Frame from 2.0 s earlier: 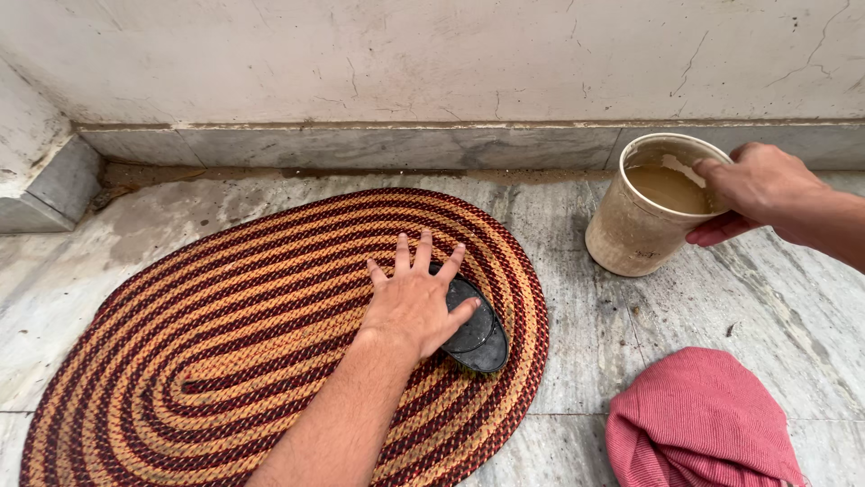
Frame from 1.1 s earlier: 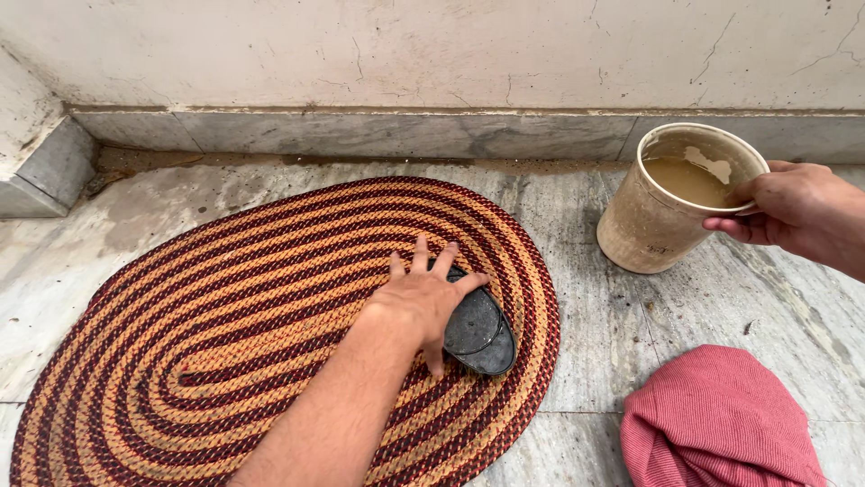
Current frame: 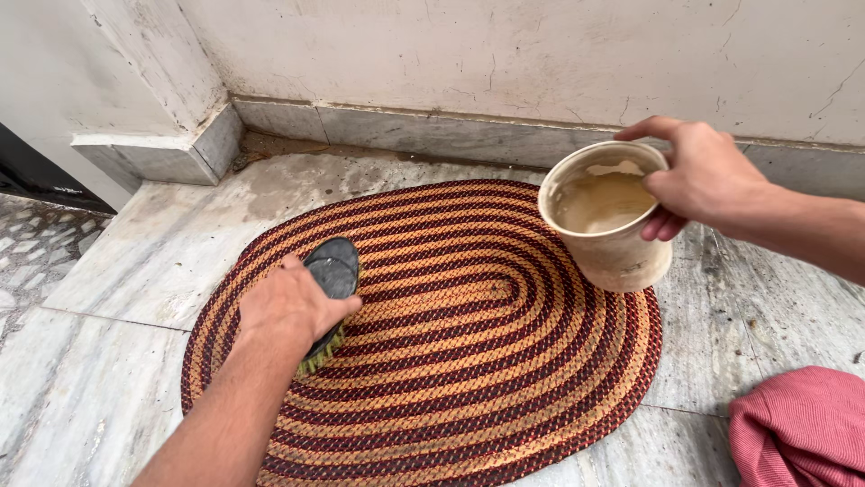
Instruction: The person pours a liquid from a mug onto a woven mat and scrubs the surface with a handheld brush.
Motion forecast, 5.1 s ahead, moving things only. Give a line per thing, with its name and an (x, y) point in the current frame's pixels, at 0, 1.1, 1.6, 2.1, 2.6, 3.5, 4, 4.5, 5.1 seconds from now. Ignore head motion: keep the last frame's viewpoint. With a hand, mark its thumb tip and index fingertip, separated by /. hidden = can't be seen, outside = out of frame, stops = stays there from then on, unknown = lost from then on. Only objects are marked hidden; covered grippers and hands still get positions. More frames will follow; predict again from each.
beige plastic mug: (607, 216) (504, 206) (559, 155) (637, 191) (604, 251) (657, 190) (773, 226) (737, 246) (737, 246)
black scrub brush with green bristles: (324, 295) (286, 344) (287, 341) (280, 341) (281, 339) (283, 339) (325, 309) (413, 297) (420, 315)
left hand: (360, 300)/(288, 281) (321, 333)/(233, 324) (323, 329)/(241, 339) (297, 358)/(277, 326) (315, 338)/(255, 319) (318, 330)/(243, 335) (350, 335)/(287, 303) (419, 341)/(393, 268) (390, 291)/(374, 258)
right hand: (663, 186)/(628, 133) (512, 162)/(491, 135) (578, 106)/(554, 78) (657, 156)/(609, 124) (645, 218)/(564, 182) (715, 173)/(708, 133) (848, 215)/(830, 218) unknown

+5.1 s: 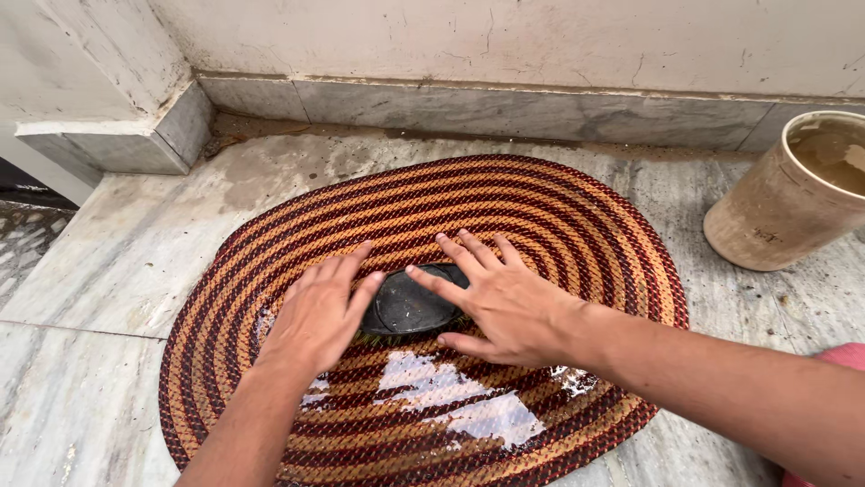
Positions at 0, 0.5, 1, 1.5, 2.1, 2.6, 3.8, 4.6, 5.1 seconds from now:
black scrub brush with green bristles: (415, 300) (393, 302) (379, 378) (407, 379) (499, 219) (447, 221) (401, 218) (569, 174) (453, 224)
left hand: (381, 276)/(361, 240) (305, 311)/(293, 275) (307, 312)/(296, 276) (305, 315)/(295, 277) (306, 315)/(295, 278) (301, 313)/(290, 276) stops
right hand: (439, 337)/(411, 263) (386, 340)/(364, 281) (377, 424)/(354, 352) (393, 413)/(370, 344) (475, 239)/(473, 193) (430, 248)/(415, 208) (385, 244)/(370, 208) (538, 184)/(551, 150) (427, 238)/(435, 198)

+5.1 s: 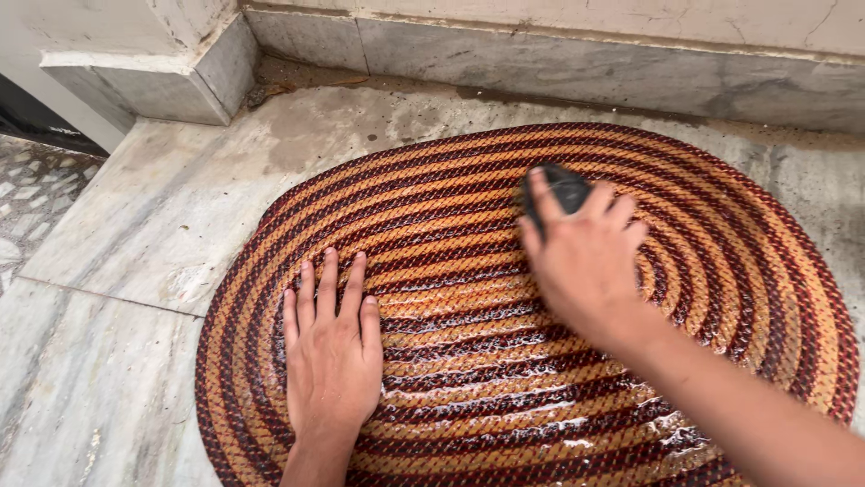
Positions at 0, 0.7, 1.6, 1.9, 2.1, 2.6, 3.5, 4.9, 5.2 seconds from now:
black scrub brush with green bristles: (561, 207) (553, 239) (567, 254) (473, 318) (477, 320) (516, 325) (462, 311) (507, 336) (602, 317)
left hand: (368, 299)/(354, 254) (373, 301)/(361, 256) (372, 302)/(359, 256) (371, 302)/(357, 257) (369, 290)/(355, 247) (557, 285)/(431, 260) (511, 327)/(474, 248) (563, 351)/(504, 272) (667, 341)/(601, 257)
right hand: (526, 222)/(537, 173) (526, 263)/(518, 203) (534, 277)/(538, 216) (444, 352)/(430, 277) (465, 360)/(458, 277) (639, 289)/(626, 230) (639, 282)/(624, 231) stops

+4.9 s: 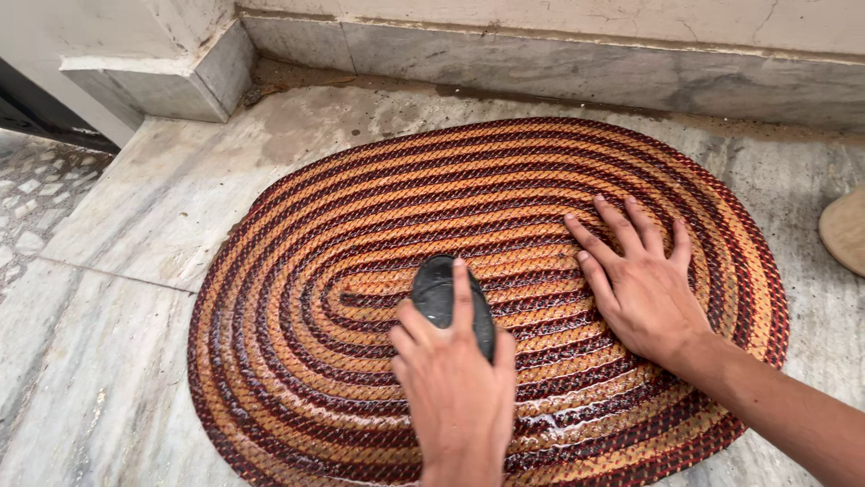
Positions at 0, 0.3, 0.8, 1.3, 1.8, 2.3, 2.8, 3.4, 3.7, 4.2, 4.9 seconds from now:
black scrub brush with green bristles: (451, 311) (539, 295) (533, 299) (377, 337) (224, 321) (264, 360) (279, 374) (276, 369) (267, 349) (259, 316) (457, 368)
left hand: (501, 325)/(452, 253) (597, 317)/(541, 240) (582, 313)/(533, 244) (416, 359)/(403, 289) (268, 334)/(237, 275) (313, 363)/(273, 313) (326, 376)/(282, 329) (323, 370)/(279, 327) (317, 347)/(270, 305) (305, 319)/(257, 279) (501, 379)/(455, 323)
right hand: (584, 261)/(571, 216) (585, 261)/(573, 214) (587, 261)/(574, 215) (587, 257)/(573, 214) (585, 256)/(572, 215) (591, 254)/(576, 213) (561, 334)/(543, 260) outside/(459, 410) outside/(441, 393) (546, 310)/(521, 248) (581, 277)/(559, 224)

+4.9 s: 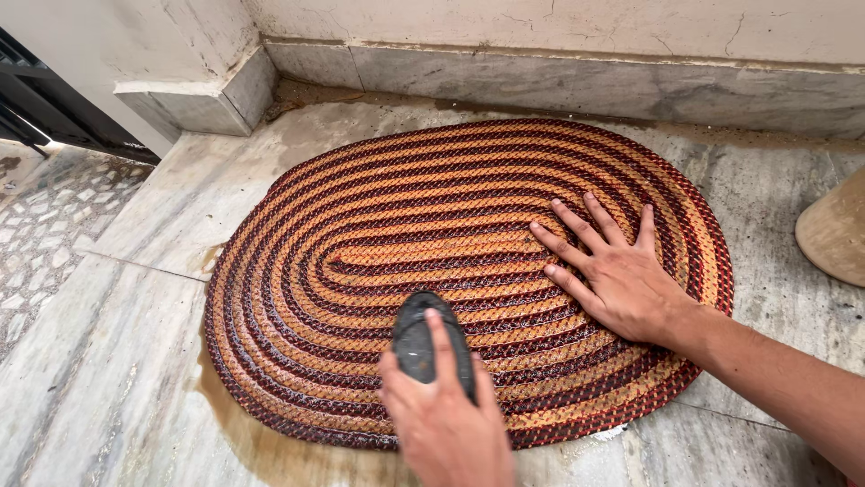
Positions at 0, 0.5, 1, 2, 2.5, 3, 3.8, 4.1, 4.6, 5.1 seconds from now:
black scrub brush with green bristles: (432, 349) (559, 328) (367, 339) (249, 267) (380, 287) (534, 305) (349, 225) (302, 196) (313, 193) (469, 243)
left hand: (472, 361)/(433, 309) (605, 326)/(544, 281) (407, 346)/(377, 299) (284, 273)/(247, 237) (412, 299)/(378, 247) (575, 310)/(530, 259) (376, 236)/(358, 200) (329, 209)/(312, 171) (343, 202)/(319, 168) (501, 251)/(470, 205)

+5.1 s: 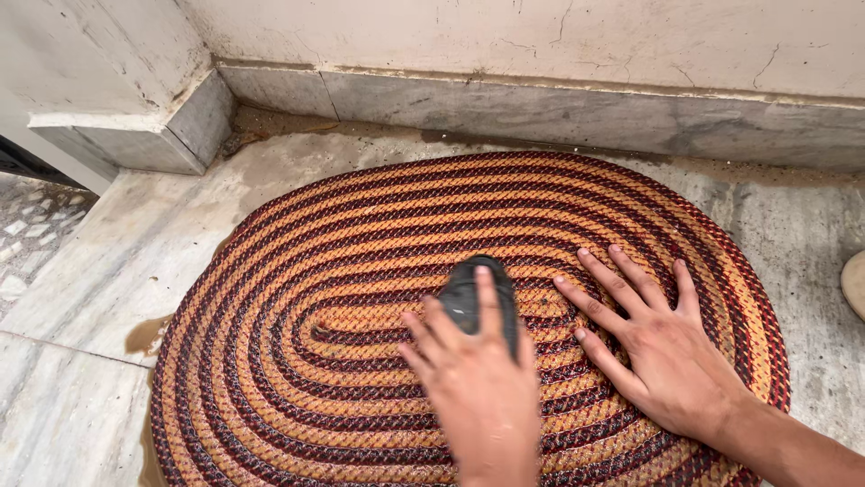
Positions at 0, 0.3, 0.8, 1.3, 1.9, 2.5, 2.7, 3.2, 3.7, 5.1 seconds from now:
black scrub brush with green bristles: (478, 307) (553, 322) (419, 261) (285, 227) (330, 237) (462, 281) (459, 262) (433, 196) (433, 220) (430, 183)
left hand: (519, 321)/(479, 265) (600, 342)/(552, 277) (451, 283)/(425, 226) (319, 236)/(289, 196) (367, 255)/(335, 210) (506, 289)/(468, 247) (501, 266)/(464, 226) (466, 207)/(442, 171) (393, 233)/(364, 195) (355, 318)/(346, 278)
right hand: (584, 341)/(561, 280) (590, 340)/(577, 288) (587, 341)/(564, 280) (584, 337)/(561, 276) (581, 335)/(562, 273) (585, 336)/(566, 275) (585, 338)/(567, 276) (582, 338)/(564, 273) (582, 335)/(564, 273) (388, 217)/(394, 157)

